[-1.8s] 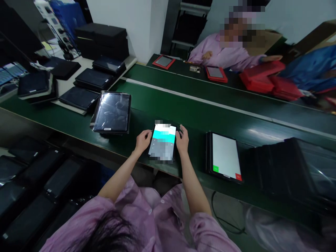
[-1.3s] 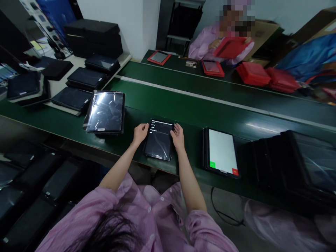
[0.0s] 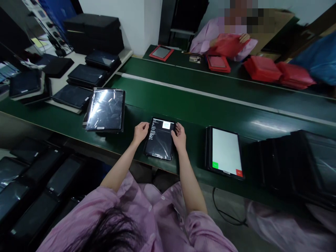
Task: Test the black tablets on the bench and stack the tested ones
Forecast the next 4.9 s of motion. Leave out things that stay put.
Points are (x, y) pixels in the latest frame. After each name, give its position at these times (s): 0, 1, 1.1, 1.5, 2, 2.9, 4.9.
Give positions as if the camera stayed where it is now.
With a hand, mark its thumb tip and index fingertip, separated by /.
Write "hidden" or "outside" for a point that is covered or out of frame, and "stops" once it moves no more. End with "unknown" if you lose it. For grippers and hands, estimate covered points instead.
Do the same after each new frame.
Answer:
black tablet: (160, 139) (160, 139) (160, 139) (160, 139) (157, 139) (230, 145) (232, 151)
black tablet: (106, 109) (106, 109) (106, 109) (106, 109) (106, 109) (106, 109) (139, 128)
left hand: (148, 124)/(151, 125) (148, 124)/(151, 125) (148, 124)/(151, 126) (148, 125)/(151, 129) (147, 124)/(150, 126) (147, 124)/(150, 126) (128, 129)/(130, 126)
right hand: (171, 130)/(177, 122) (177, 129)/(180, 124) (175, 129)/(180, 123) (173, 130)/(178, 124) (171, 135)/(168, 137) (249, 144)/(240, 143) (151, 134)/(153, 125)

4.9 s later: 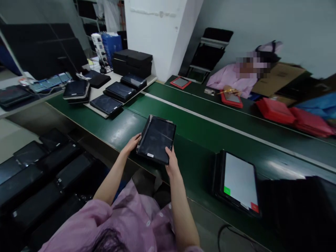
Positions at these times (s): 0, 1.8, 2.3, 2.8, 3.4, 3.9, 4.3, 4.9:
black tablet: (156, 139) (177, 157) (177, 157) (177, 154) stops
left hand: (145, 138)/(146, 137) (168, 135)/(170, 133) (159, 176)/(162, 153) (158, 170)/(158, 152) (157, 144)/(159, 145) stops
right hand: (166, 147)/(168, 140) (194, 149)/(198, 143) (170, 182)/(193, 170) (172, 177)/(193, 167) (184, 169)/(201, 159) (172, 174)/(195, 160) (175, 170)/(197, 159) (178, 169)/(197, 158)

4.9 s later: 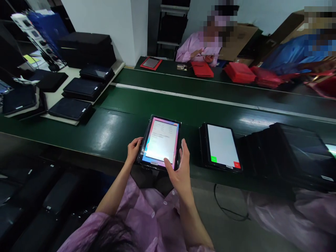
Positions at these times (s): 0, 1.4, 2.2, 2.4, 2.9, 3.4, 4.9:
left hand: (141, 139)/(144, 139) (141, 139)/(144, 139) (141, 139)/(143, 139) (141, 139)/(143, 138) (139, 133)/(140, 129) (148, 136)/(147, 129) (141, 138)/(143, 138)
right hand: (165, 158)/(181, 141) (180, 144)/(183, 135) (172, 143)/(168, 137) (172, 142)/(169, 137) (163, 150)/(160, 141) (179, 145)/(175, 139) (171, 144)/(168, 137)

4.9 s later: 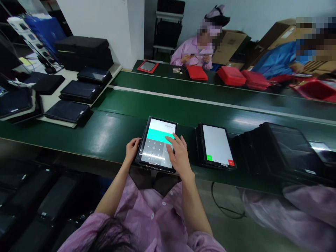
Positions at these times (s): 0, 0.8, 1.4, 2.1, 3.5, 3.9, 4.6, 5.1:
right hand: (169, 145)/(166, 138) (177, 144)/(174, 136) (174, 138)/(169, 132) (179, 135)/(179, 127) (173, 136)/(171, 129) (170, 136)/(169, 128) (172, 139)/(171, 131) (172, 140)/(168, 135)

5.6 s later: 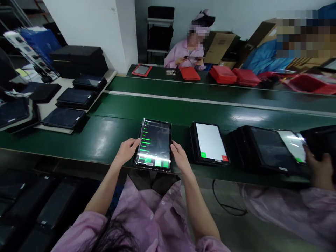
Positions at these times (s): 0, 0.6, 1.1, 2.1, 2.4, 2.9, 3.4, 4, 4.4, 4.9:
black tablet: (154, 143) (210, 136) (215, 139) stops
left hand: (140, 139)/(141, 146) (169, 137)/(168, 135) (170, 129)/(168, 127) (136, 144)/(138, 144) (134, 143)/(137, 144) (135, 140)/(137, 145) (136, 141)/(133, 149) stops
right hand: (172, 144)/(170, 140) (224, 131)/(223, 134) (225, 134)/(223, 135) (164, 147)/(169, 139) (159, 145)/(166, 136) (166, 142)/(169, 134) (153, 160)/(167, 140) (155, 154)/(165, 140) (155, 155)/(165, 140) (137, 157)/(132, 146)

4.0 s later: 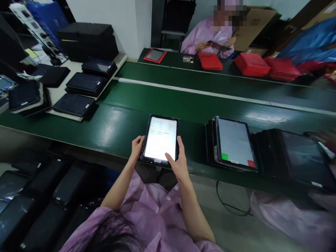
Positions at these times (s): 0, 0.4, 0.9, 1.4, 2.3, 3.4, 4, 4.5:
right hand: (166, 152)/(178, 137) (166, 152)/(178, 137) (148, 154)/(143, 141) (153, 169)/(148, 156) (151, 165)/(147, 155) (158, 163)/(154, 153) (155, 165)/(151, 154) (148, 166)/(143, 155)

